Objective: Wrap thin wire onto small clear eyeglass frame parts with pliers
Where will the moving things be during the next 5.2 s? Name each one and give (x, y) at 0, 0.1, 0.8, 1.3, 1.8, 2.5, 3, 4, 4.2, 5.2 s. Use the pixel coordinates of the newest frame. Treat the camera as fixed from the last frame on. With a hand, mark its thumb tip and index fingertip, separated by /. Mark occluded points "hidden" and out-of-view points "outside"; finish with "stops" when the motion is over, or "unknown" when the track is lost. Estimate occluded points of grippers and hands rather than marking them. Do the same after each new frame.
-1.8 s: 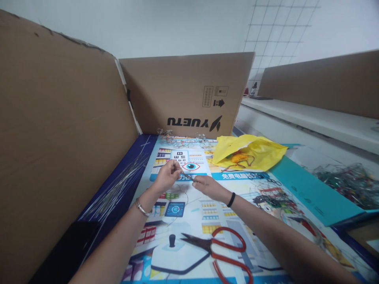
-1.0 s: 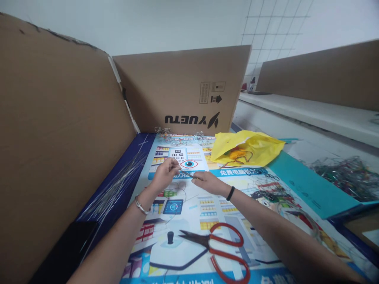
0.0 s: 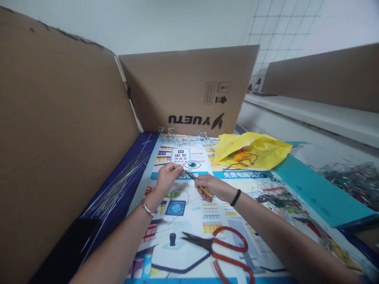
left hand: (183, 167)/(182, 170) (183, 167)/(182, 170) (184, 167)/(183, 170) (184, 169)/(181, 169) (183, 170)/(181, 171) (183, 172)/(184, 169) (182, 171)/(178, 166) (182, 175)/(177, 171) (182, 175)/(177, 170) (186, 169)/(185, 171)
right hand: (195, 183)/(197, 188) (195, 183)/(197, 188) (196, 184)/(197, 188) (195, 185)/(196, 189) (194, 187)/(196, 191) (196, 184)/(197, 190) (196, 182)/(198, 184) (199, 178)/(199, 178) stops

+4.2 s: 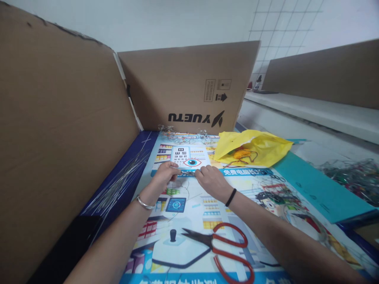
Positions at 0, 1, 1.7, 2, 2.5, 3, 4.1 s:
left hand: (182, 173)/(177, 168) (186, 166)/(185, 168) (185, 171)/(184, 175) (186, 173)/(185, 174) (185, 170)/(183, 173) (177, 186)/(180, 184) (185, 185)/(181, 178)

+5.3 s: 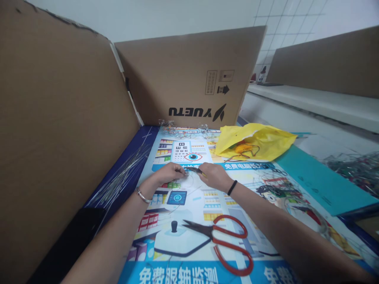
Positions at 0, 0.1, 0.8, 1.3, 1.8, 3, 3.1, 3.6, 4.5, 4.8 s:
yellow-handled pliers: (199, 171) (199, 171) (200, 170) (200, 170) (198, 173) (202, 164) (202, 167) (198, 171) (196, 173) (196, 173)
left hand: (187, 176)/(186, 177) (186, 176)/(186, 177) (184, 175)/(184, 176) (182, 174)/(184, 176) stops

